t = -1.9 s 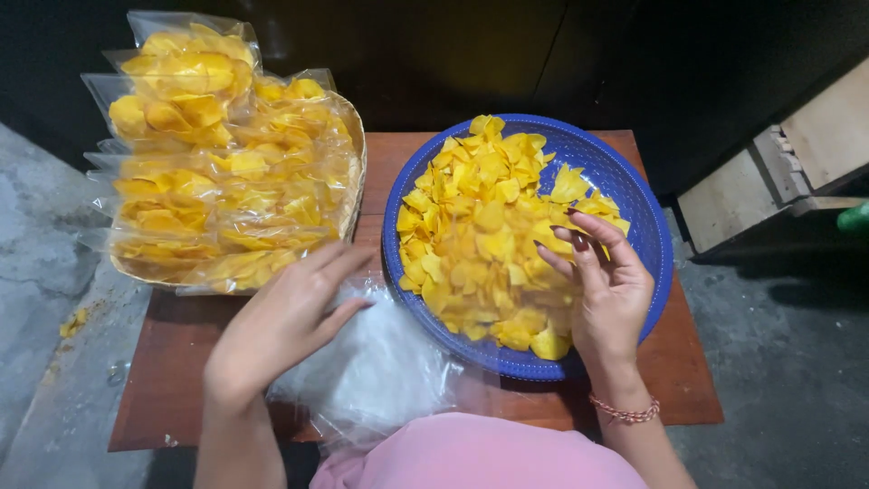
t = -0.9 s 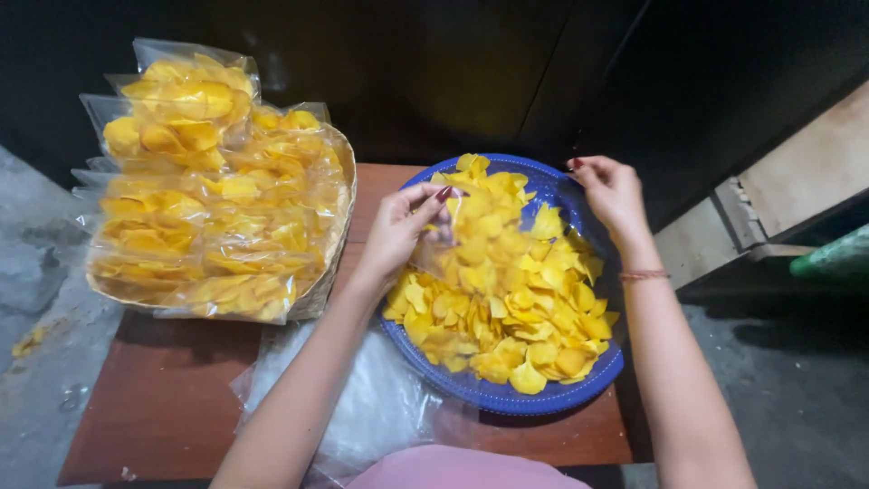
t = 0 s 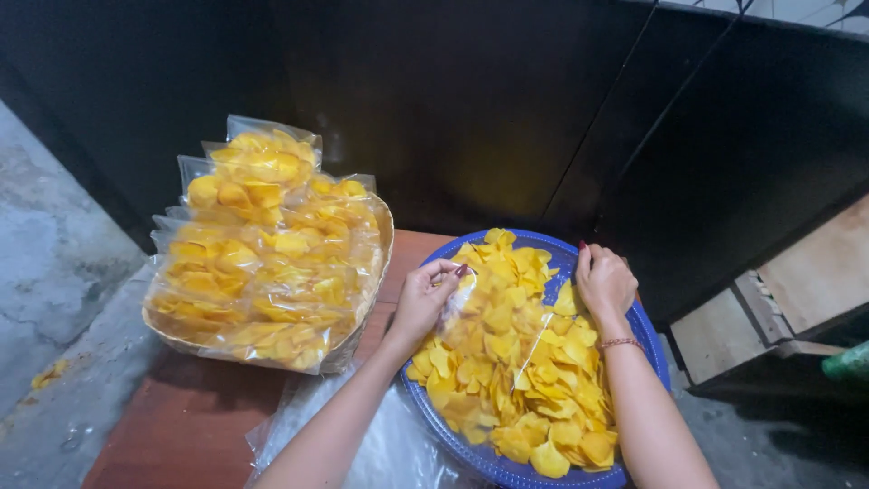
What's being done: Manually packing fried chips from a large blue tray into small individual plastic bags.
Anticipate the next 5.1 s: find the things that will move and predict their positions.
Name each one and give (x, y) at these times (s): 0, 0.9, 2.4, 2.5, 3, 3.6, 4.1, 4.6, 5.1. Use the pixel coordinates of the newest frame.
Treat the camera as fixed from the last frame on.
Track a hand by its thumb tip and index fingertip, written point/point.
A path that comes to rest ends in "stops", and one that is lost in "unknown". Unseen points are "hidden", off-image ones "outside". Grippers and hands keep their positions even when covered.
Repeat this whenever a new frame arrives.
clear plastic bag: (494, 326) (494, 334) (507, 314) (505, 318) (488, 316) (448, 281) (457, 286) (469, 293) (472, 297)
left hand: (462, 272)/(466, 268) (474, 281)/(473, 256) (466, 277)/(465, 268) (465, 274)/(463, 275) (462, 265)/(469, 271) (415, 244)/(427, 252) (420, 247)/(434, 258) (423, 247)/(438, 261) (438, 255)/(451, 270)
right hand: (584, 248)/(584, 259) (585, 249)/(584, 257) (505, 256)/(504, 252) (504, 258)/(503, 255) (504, 263)/(504, 268) (495, 285)/(495, 258) (471, 312)/(477, 262) (472, 319)/(477, 280) (496, 278)/(494, 256)

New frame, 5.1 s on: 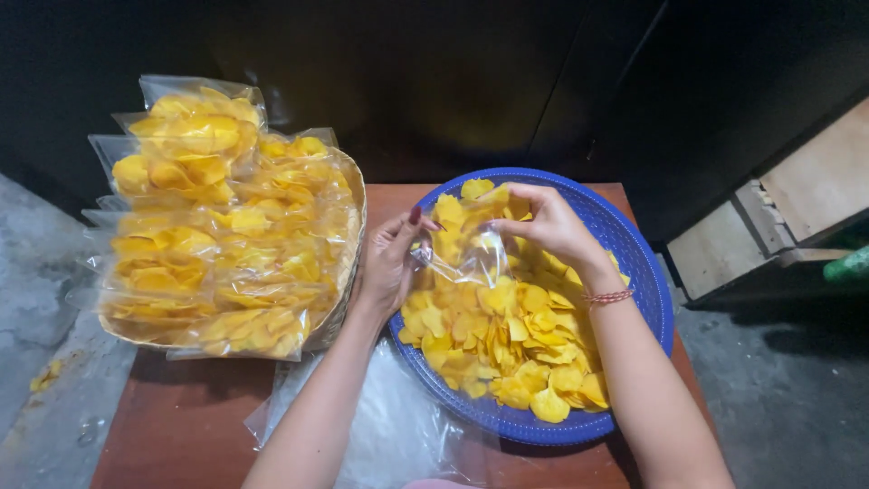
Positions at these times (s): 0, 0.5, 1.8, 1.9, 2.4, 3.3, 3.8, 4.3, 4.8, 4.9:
clear plastic bag: (459, 251) (473, 287) (447, 331) (447, 333) (484, 206) (457, 252) (419, 206) (416, 204) (425, 200) (433, 206)
handful of yellow chips: (489, 206) (492, 207) (466, 294) (467, 297) (512, 205) (463, 249) (410, 217) (406, 215) (411, 219) (422, 221)
left hand: (417, 211)/(433, 225) (462, 247)/(454, 253) (463, 250)/(454, 245) (466, 253)/(457, 249) (389, 209)/(422, 191) (449, 257)/(451, 212) (399, 218)/(403, 199) (401, 218)/(399, 177) (422, 228)/(403, 172) (431, 236)/(417, 179)
right hand: (483, 228)/(479, 204) (489, 233)/(486, 194) (473, 295)/(497, 309) (475, 297)/(500, 312) (509, 197)/(508, 215) (474, 237)/(468, 227) (473, 254)/(478, 203) (453, 258)/(455, 240) (502, 201)/(503, 181) (503, 195)/(505, 174)

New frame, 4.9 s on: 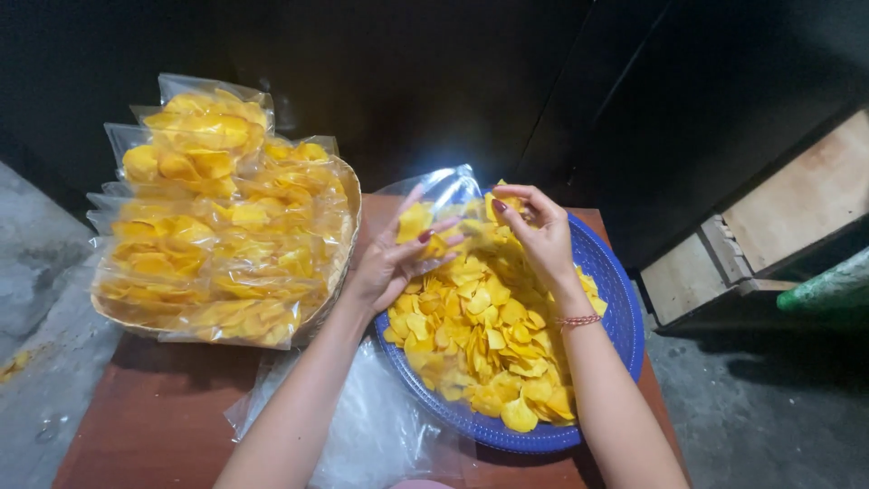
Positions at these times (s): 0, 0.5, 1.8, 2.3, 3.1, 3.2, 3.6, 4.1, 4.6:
clear plastic bag: (428, 211) (445, 226) (443, 229) (421, 209) (475, 223) (470, 225) (457, 222) (465, 235) (467, 246)
handful of yellow chips: (417, 224) (431, 238) hidden hidden hidden hidden hidden hidden hidden
handful of yellow chips: (500, 206) (481, 220) (463, 229) hidden hidden hidden hidden hidden hidden
left hand: (425, 237)/(414, 186) (436, 243)/(440, 218) (442, 251)/(443, 225) (431, 238)/(431, 213) (454, 266)/(455, 228) (454, 261)/(452, 226) (434, 225)/(431, 216) (438, 228)/(435, 218) (442, 234)/(442, 223)
right hand: (493, 205)/(495, 186) (483, 227)/(483, 191) (481, 217)/(480, 210) (502, 204)/(485, 212) (506, 206)/(503, 206) (492, 222)/(492, 225) (503, 217)/(487, 224) (482, 246)/(478, 232) (459, 265)/(462, 250)

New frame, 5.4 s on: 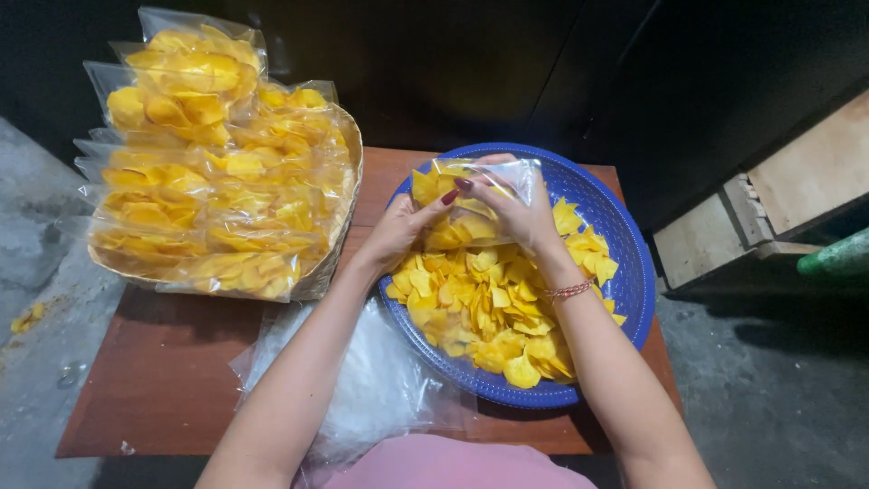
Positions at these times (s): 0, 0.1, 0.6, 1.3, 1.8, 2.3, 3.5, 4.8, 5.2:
clear plastic bag: (471, 204) (471, 202) (428, 157) (440, 171) (450, 195) (433, 178) (423, 164) (459, 162) (462, 167)
small pinch of yellow chips: hidden hidden hidden (518, 160) (472, 195) hidden hidden hidden hidden
left hand: (470, 183)/(465, 202) (460, 189)/(463, 194) (408, 162)/(427, 152) (422, 170)/(437, 163) (435, 183)/(446, 181) (430, 184)/(434, 170) (418, 173)/(428, 156) (431, 179)/(429, 159) (434, 174)/(431, 163)
right hand: (459, 185)/(467, 187) (459, 186)/(469, 188) (487, 222)/(487, 193) (528, 147)/(530, 144) (457, 197)/(461, 193) (495, 163)/(484, 155) (459, 191)/(458, 177) (494, 163)/(490, 155) (505, 154)/(496, 159)

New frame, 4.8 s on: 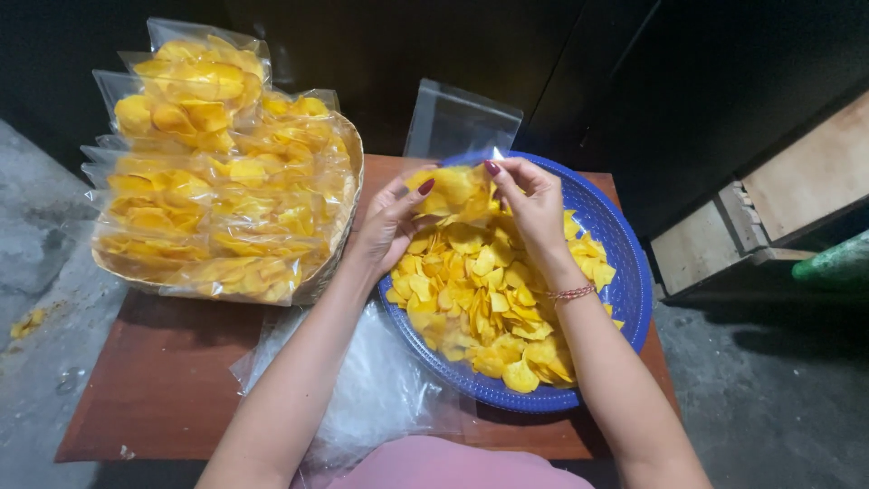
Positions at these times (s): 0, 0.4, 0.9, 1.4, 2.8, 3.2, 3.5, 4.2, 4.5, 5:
clear plastic bag: (458, 170) (461, 175) (460, 184) (469, 181) (450, 196) (465, 189) (486, 178) (345, 103) outside (160, 122)
left hand: (430, 186)/(428, 167) (433, 182)/(430, 170) (423, 175)/(428, 180) (434, 183)/(427, 181) (415, 191)/(405, 198) (411, 182)/(421, 152) (466, 195)/(459, 161) (318, 118)/(297, 113) outside (147, 129)/(142, 118)
right hand: (491, 171)/(487, 163) (502, 162)/(493, 167) (500, 166)/(501, 165) (508, 160)/(507, 160) (451, 233)/(450, 168) (486, 196)/(479, 182) (496, 195)/(501, 188) (352, 336)/(339, 298) (363, 334)/(337, 339) (361, 337)/(342, 337)

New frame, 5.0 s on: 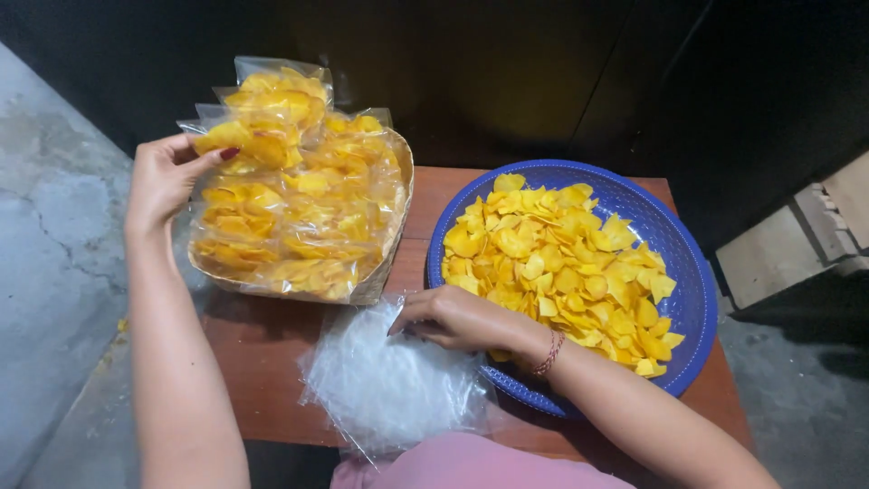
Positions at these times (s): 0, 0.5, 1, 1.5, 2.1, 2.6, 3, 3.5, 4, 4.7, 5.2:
clear plastic bag: hidden hidden hidden hidden hidden (412, 296) (399, 323) (468, 289) (479, 185) (485, 227) (464, 233)
clear plastic bag: hidden hidden hidden hidden hidden (370, 304) (350, 327) (371, 331) (386, 359) (395, 361) (395, 361)
left hand: (232, 149)/(228, 140) (221, 155)/(172, 109) (204, 62)/(224, 90) (370, 147)/(348, 116) (389, 149)/(345, 113) (409, 259)/(428, 221) (370, 271)/(386, 271) (340, 300)/(340, 302) (352, 328)/(351, 332) (500, 221)/(508, 130) (497, 197)/(477, 210)
right hand: (409, 334)/(392, 333) (411, 331)/(394, 332) (410, 332)/(394, 332) (414, 331)/(400, 335) (413, 332)/(400, 335) (439, 265)/(430, 241) (426, 294)/(412, 274) (448, 241)/(436, 240) (545, 168)/(544, 158) (522, 183)/(519, 168) (516, 181)/(519, 156)

